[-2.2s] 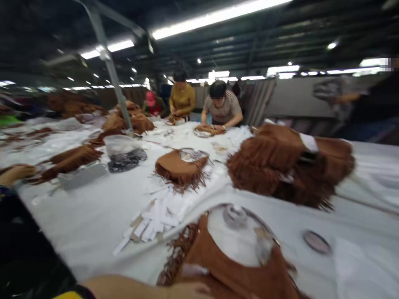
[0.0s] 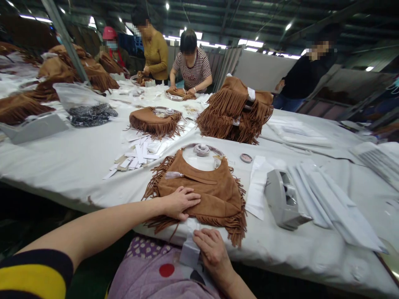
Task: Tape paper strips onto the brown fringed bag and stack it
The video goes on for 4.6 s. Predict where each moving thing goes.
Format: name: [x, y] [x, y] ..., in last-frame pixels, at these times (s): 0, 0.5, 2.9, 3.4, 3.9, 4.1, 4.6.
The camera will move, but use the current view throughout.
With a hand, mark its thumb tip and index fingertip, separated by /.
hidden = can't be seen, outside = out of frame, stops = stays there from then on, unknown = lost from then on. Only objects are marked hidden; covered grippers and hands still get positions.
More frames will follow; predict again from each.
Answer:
brown fringed bag with ring handle: [201, 191] [200, 192] hidden [202, 195] [199, 191] [198, 193] [188, 186]
folded white paper strip: hidden hidden [305, 154] [204, 179] [204, 193] [203, 193] [200, 198]
translucent paper band: [190, 249] [189, 253] hidden hidden [191, 237] stops
right hand: [202, 243]/[192, 238] [203, 257]/[190, 248] [314, 184]/[311, 181] [234, 187]/[227, 186] [230, 196]/[224, 200] [228, 198]/[223, 201] [224, 204]/[225, 207]

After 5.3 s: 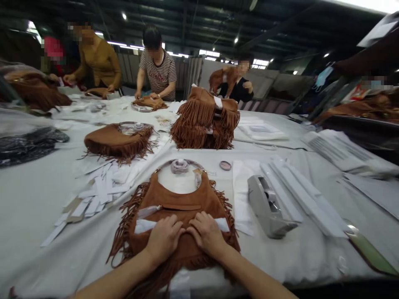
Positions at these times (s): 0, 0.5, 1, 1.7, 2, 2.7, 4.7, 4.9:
brown fringed bag with ring handle: [181, 218] [181, 216] [178, 217] [182, 222] [183, 220] [186, 221] [154, 181] [186, 209]
translucent paper band: [181, 284] [183, 219] [185, 182] [185, 167] [183, 197] [184, 207] hidden [185, 199]
left hand: [182, 227]/[181, 228] [184, 226]/[182, 229] [183, 225]/[183, 228] [184, 224]/[182, 228] [184, 225]/[182, 227] [176, 230]/[186, 217] unknown
right hand: [191, 227]/[193, 228] [192, 183]/[192, 182] [183, 176]/[185, 178] [185, 155]/[186, 158] [185, 198]/[184, 201] [190, 236]/[183, 237] unknown

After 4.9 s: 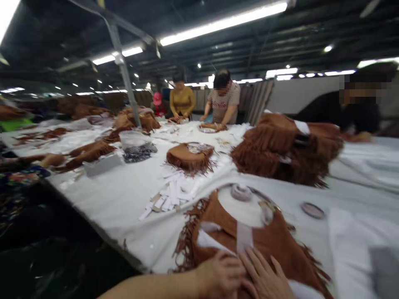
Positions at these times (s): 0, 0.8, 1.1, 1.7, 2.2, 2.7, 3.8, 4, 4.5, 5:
brown fringed bag with ring handle: [246, 249] [245, 267] [246, 266] [244, 267] [242, 262] [243, 262] [244, 260] [239, 266] stops
translucent paper band: [245, 237] [243, 258] [244, 258] [243, 258] [242, 261] [243, 256] [244, 252] [241, 260] [242, 262] [244, 263]
left hand: [238, 284]/[243, 272] outside/[247, 288] outside/[246, 290] outside/[244, 288] outside/[237, 294] [235, 275]/[238, 268] outside/[252, 296] outside outside outside

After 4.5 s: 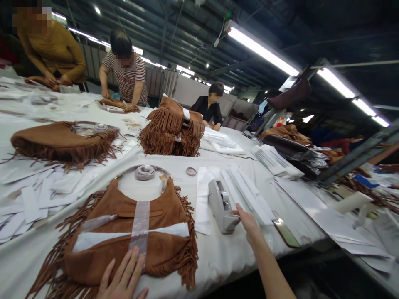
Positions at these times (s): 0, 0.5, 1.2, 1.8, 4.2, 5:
translucent paper band: [140, 226] [141, 226] [142, 227] [138, 224] [137, 215] [140, 222]
piece of clear tape: hidden hidden [241, 238] [157, 267] [125, 231] [139, 212]

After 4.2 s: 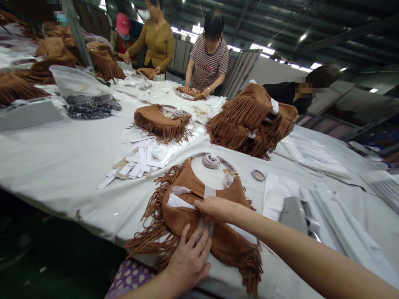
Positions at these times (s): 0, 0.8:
piece of clear tape: [198, 213] [209, 201]
right hand: [208, 220]/[198, 209] [208, 195]/[211, 198]

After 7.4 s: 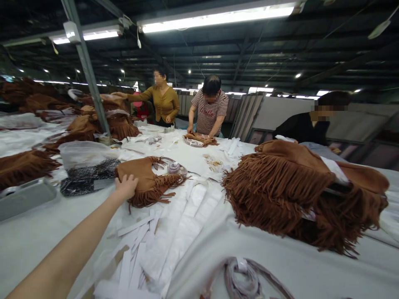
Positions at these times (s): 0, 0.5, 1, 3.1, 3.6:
brown fringed bag with ring handle: [145, 179] [170, 178] stops
stack of brown fringed bags: [304, 195] [304, 195] [304, 195] hidden [379, 217]
left hand: [133, 186]/[140, 182] [198, 230]/[206, 219] [233, 213]/[221, 198] unknown

